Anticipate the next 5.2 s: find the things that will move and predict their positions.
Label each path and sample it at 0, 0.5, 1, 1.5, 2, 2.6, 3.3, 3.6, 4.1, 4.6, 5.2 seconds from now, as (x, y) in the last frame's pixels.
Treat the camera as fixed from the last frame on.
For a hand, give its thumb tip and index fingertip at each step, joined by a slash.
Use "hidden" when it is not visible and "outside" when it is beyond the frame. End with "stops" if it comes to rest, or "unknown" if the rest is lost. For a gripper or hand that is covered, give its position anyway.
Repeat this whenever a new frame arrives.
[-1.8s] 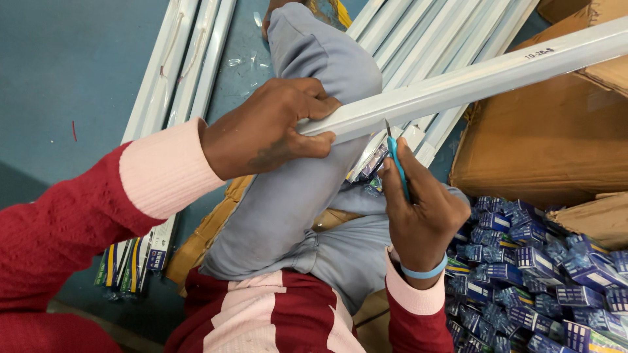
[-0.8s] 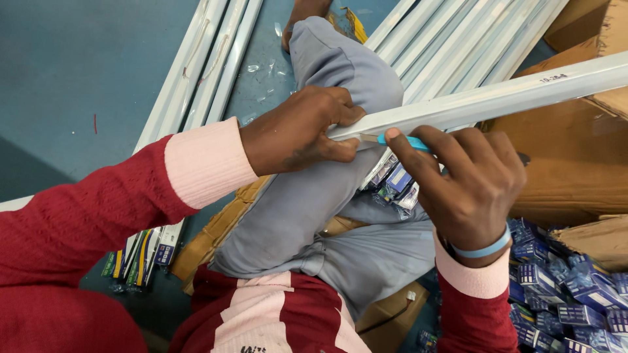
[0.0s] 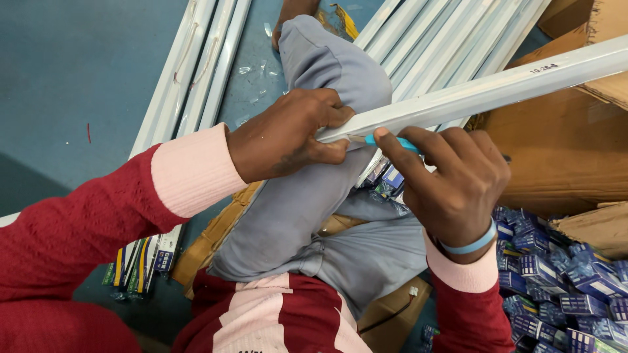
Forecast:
blue utility knife: (402, 143) (457, 126) (410, 153) (423, 147) (454, 138) (409, 189) (472, 78) (433, 137) (429, 209) (380, 238) (363, 231)
wrapped white tube light: (391, 118) (388, 120) (390, 119) (390, 119) (392, 119) (423, 161) (410, 87) (412, 122) (386, 152) (391, 158) (395, 156)
left hand: (345, 153)/(352, 117) (343, 152)/(353, 117) (345, 150)/(358, 121) (345, 151)/(356, 116) (346, 147)/(356, 116) (366, 168)/(359, 183) (341, 207)/(323, 136) (336, 227)/(336, 176) (357, 157)/(375, 142) (368, 168)/(384, 140) (373, 165)/(389, 139)
right hand: (403, 145)/(378, 134) (462, 118)/(438, 112) (416, 155)/(389, 140) (427, 140)/(399, 133) (452, 131)/(435, 124) (434, 191)/(461, 153) (458, 61)/(450, 45) (408, 127)/(405, 115) (402, 204)/(411, 183) (384, 229)/(376, 211) (364, 241)/(364, 220)

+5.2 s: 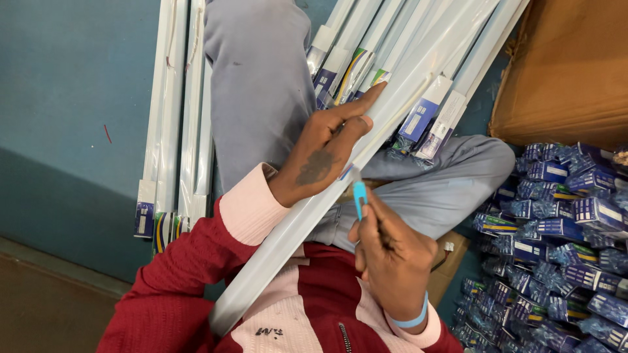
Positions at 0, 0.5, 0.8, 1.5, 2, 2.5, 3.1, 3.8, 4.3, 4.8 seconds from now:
blue utility knife: (361, 201) (379, 212) (341, 277) (408, 156) (430, 145) (432, 128) (431, 95) (415, 85) (443, 7) (388, 18)
wrapped white tube light: (391, 108) (394, 107) (396, 105) (407, 127) (410, 133) (448, 100) outside outside outside outside
left hand: (364, 124)/(383, 87) (370, 120)/(389, 83) (370, 118)/(385, 84) (348, 192)/(351, 171) (358, 170)/(353, 160) (349, 177)/(365, 156) (369, 152)/(377, 154) (386, 126)/(366, 64) (350, 160)/(341, 107) (349, 208)/(361, 165)
right hand: (363, 211)/(361, 188) (380, 193)/(356, 196) (361, 264)/(351, 251) (394, 114)/(400, 101) (414, 107)/(424, 96) (412, 99)/(420, 92) (382, 85)/(411, 80) (389, 75)/(386, 86) outside/(415, 17) (383, 40)/(390, 29)

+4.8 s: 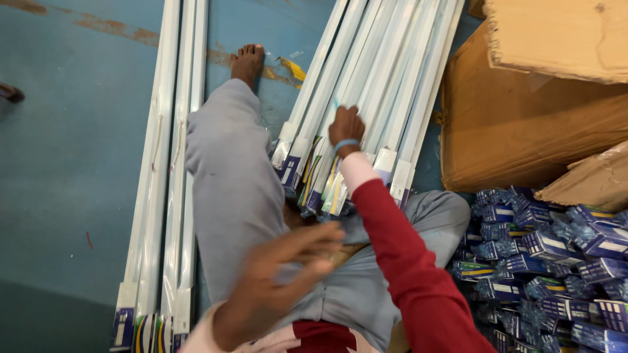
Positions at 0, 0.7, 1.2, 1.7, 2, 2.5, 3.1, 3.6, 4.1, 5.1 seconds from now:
blue utility knife: (337, 108) (409, 205) (352, 178) (326, 226) (368, 248) (309, 246) (289, 247) (319, 246) (327, 229) (302, 212)
wrapped white tube light: (355, 76) (338, 78) (338, 78) (338, 78) hidden hidden hidden hidden hidden hidden
wrapped white tube light: (163, 142) (159, 161) (162, 141) (301, 196) (248, 196) (259, 201) (265, 198) (267, 199) (274, 196) (270, 199)
left hand: (321, 271)/(327, 232) (160, 227)/(138, 230) (176, 271)/(153, 247) (268, 265)/(261, 215) (238, 227)/(214, 193) (249, 232)/(259, 206) (256, 231)/(263, 199) stops
right hand: (335, 124)/(340, 115) (383, 198)/(382, 191) (328, 173)/(316, 163) (288, 236)/(294, 205) (353, 244)/(351, 228) (304, 249)/(304, 227) (279, 240)/(282, 224) (308, 244)/(312, 226) (316, 220)/(321, 206) (306, 206)/(269, 211)

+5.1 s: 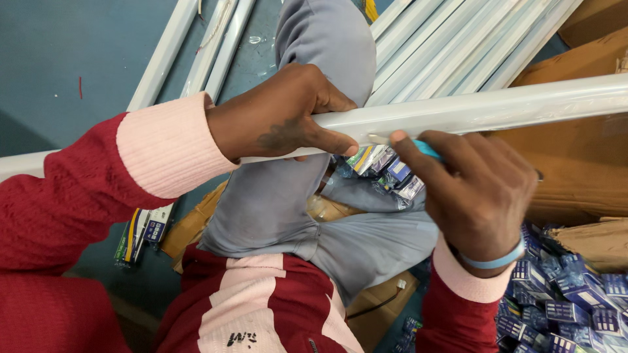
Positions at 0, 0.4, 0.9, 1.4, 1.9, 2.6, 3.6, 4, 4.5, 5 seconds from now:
blue utility knife: (427, 150) (466, 137) (418, 162) (443, 146) (409, 191) (427, 234) (425, 174) (409, 196) (406, 208) (388, 209)
wrapped white tube light: (348, 126) (352, 127) (353, 125) (355, 124) (410, 154) (413, 157) (387, 138) (408, 143) (417, 149) (412, 152)
left hand: (349, 155)/(362, 124) (353, 153)/(362, 125) (353, 154)/(366, 123) (351, 150)/(363, 124) (373, 163)/(384, 179) (398, 195)/(406, 152) (347, 191)/(362, 144) (360, 182)/(388, 136) (370, 185)/(396, 136) (363, 185)/(388, 144)
right hand: (427, 146)/(394, 134) (462, 141)/(446, 128) (413, 166)/(393, 150) (451, 146)/(441, 140) (369, 176)/(426, 159) (415, 199)/(420, 200) (408, 170)/(424, 158) (411, 200)/(415, 183) (406, 207)/(413, 191) (395, 215)/(383, 202)

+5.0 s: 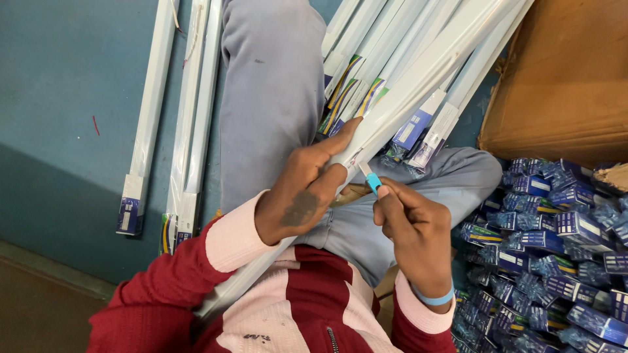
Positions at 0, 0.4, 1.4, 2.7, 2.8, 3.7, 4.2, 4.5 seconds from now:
blue utility knife: (377, 186) (376, 198) (408, 137) (420, 104) (409, 109) (411, 114) (423, 81) (432, 106)
wrapped white tube light: (383, 122) (384, 121) (381, 111) (396, 75) (391, 72) (432, 32) (451, 21) (451, 21)
left hand: (336, 169)/(358, 118) (338, 157)/(363, 116) (329, 158)/(330, 142) (315, 118)/(317, 129) (308, 101)/(315, 123) (385, 175)/(384, 116) (173, 108)/(145, 87) (192, 151)/(178, 153)
right hand: (384, 192)/(371, 180) (375, 203)/(372, 191) (368, 132)/(375, 109) (360, 109)/(382, 42) (346, 104)/(354, 62) (372, 116)/(377, 107) (408, 83)/(430, 86) (412, 102)/(427, 100)

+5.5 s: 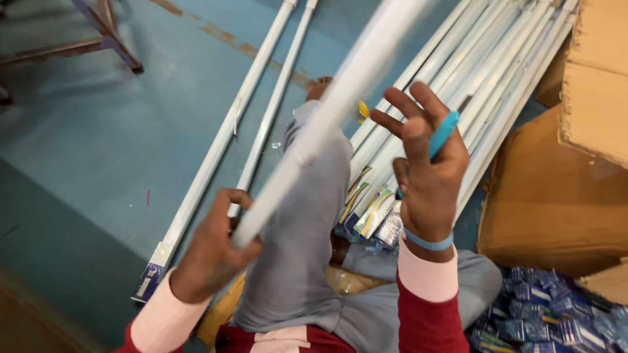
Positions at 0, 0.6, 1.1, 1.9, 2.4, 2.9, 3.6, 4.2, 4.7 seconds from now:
blue utility knife: (440, 137) (431, 245) (401, 229) (504, 248) (421, 225) (419, 232) (419, 239) (411, 238) (409, 252)
wrapped white tube light: (309, 147) (392, 203) (399, 191) (406, 202) (405, 195) (402, 196) (406, 201) (401, 199) (397, 222)
left hand: (260, 240)/(249, 204) (360, 241)/(369, 241) (367, 235)/(373, 208) (361, 247)/(371, 239) (371, 226)/(371, 202) (361, 215)/(358, 213) (360, 216)/(360, 213) (369, 216)/(361, 211) (373, 222)/(366, 204)
right hand: (411, 127)/(418, 95) (425, 248)/(432, 232) (394, 231)/(399, 213) (498, 249)/(493, 232) (381, 215)/(401, 188) (378, 223)/(393, 194) (378, 225)/(396, 197) (370, 224)/(390, 199) (374, 239)/(388, 222)

